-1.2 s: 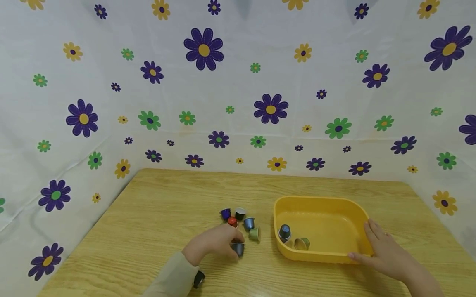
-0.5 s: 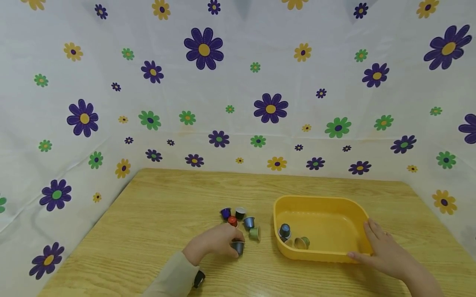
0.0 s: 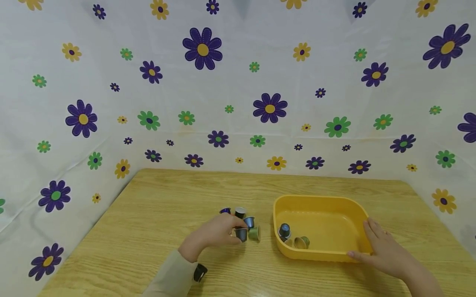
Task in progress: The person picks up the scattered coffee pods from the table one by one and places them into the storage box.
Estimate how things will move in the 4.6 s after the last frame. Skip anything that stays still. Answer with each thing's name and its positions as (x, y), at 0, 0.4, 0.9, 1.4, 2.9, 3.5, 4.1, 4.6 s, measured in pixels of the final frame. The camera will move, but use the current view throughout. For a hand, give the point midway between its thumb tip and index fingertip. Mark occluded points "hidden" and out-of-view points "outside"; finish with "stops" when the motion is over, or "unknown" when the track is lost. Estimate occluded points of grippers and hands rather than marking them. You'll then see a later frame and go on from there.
dark gray-blue coffee pod: (241, 235) (248, 229) (266, 225) (286, 223) (332, 234) (334, 236) (332, 242) (330, 248)
left hand: (238, 229) (243, 225) (261, 222) (279, 220) (322, 230) (325, 233) unknown

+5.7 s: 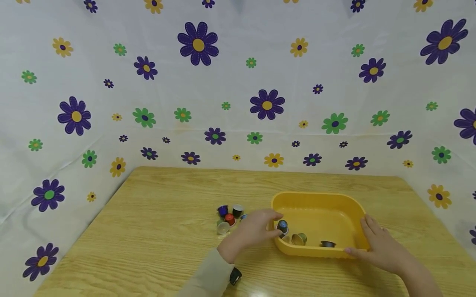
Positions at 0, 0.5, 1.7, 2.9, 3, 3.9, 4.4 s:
light green coffee pod: (252, 230) (252, 230) (254, 230) (252, 228) (253, 226) (267, 218) (282, 217)
left hand: (272, 220) (259, 220) (250, 228) (250, 223) (251, 221) (264, 213) (278, 213)

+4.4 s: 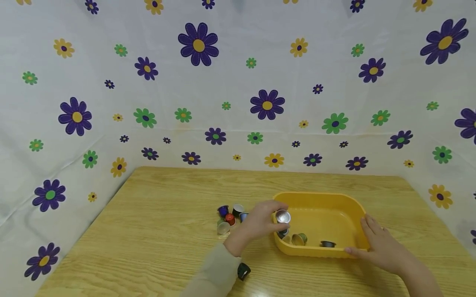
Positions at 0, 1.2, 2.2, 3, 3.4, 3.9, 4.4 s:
light green coffee pod: (283, 217) (297, 219) (285, 216) stops
left hand: (279, 213) (292, 213) (293, 213) (275, 211) (264, 210) (250, 211) (234, 212)

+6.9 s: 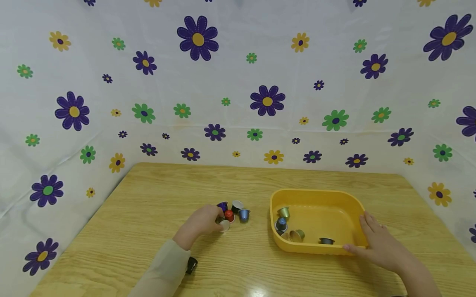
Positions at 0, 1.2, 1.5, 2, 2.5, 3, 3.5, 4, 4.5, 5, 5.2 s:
light green coffee pod: (224, 224) (240, 210) (247, 210) (267, 211) (285, 214) (301, 217) (315, 217) (322, 218) (332, 218) (342, 220) (343, 221)
left hand: (218, 219) (233, 206) (241, 206) (259, 207) (274, 211) (291, 213) (302, 213) (309, 215) (319, 217) (329, 217) (330, 218)

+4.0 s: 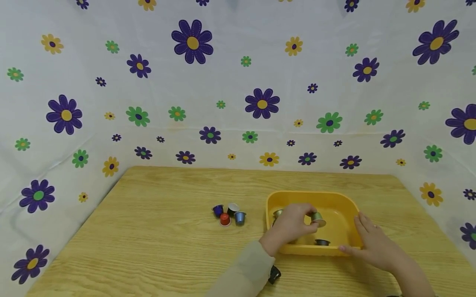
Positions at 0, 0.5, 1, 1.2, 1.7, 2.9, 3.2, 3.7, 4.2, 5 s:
light green coffee pod: (318, 219) (327, 219) (337, 221) (338, 222) (336, 224) (327, 236) stops
left hand: (305, 217) (315, 219) (324, 219) (325, 220) (327, 221) (318, 217) (312, 215) (301, 213) (287, 211) (255, 207)

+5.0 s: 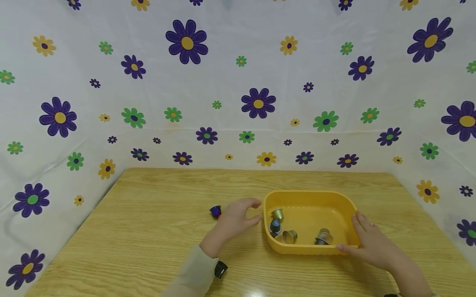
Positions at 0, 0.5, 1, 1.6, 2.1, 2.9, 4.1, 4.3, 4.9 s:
dark purple coffee pod: (216, 212) (216, 212) (216, 212) (216, 212) (216, 210) (216, 213) (217, 204) (219, 204) (235, 206)
left hand: (253, 207) (237, 205) (224, 200) (216, 201) (213, 208) (212, 212) (214, 204) (216, 204) (231, 205)

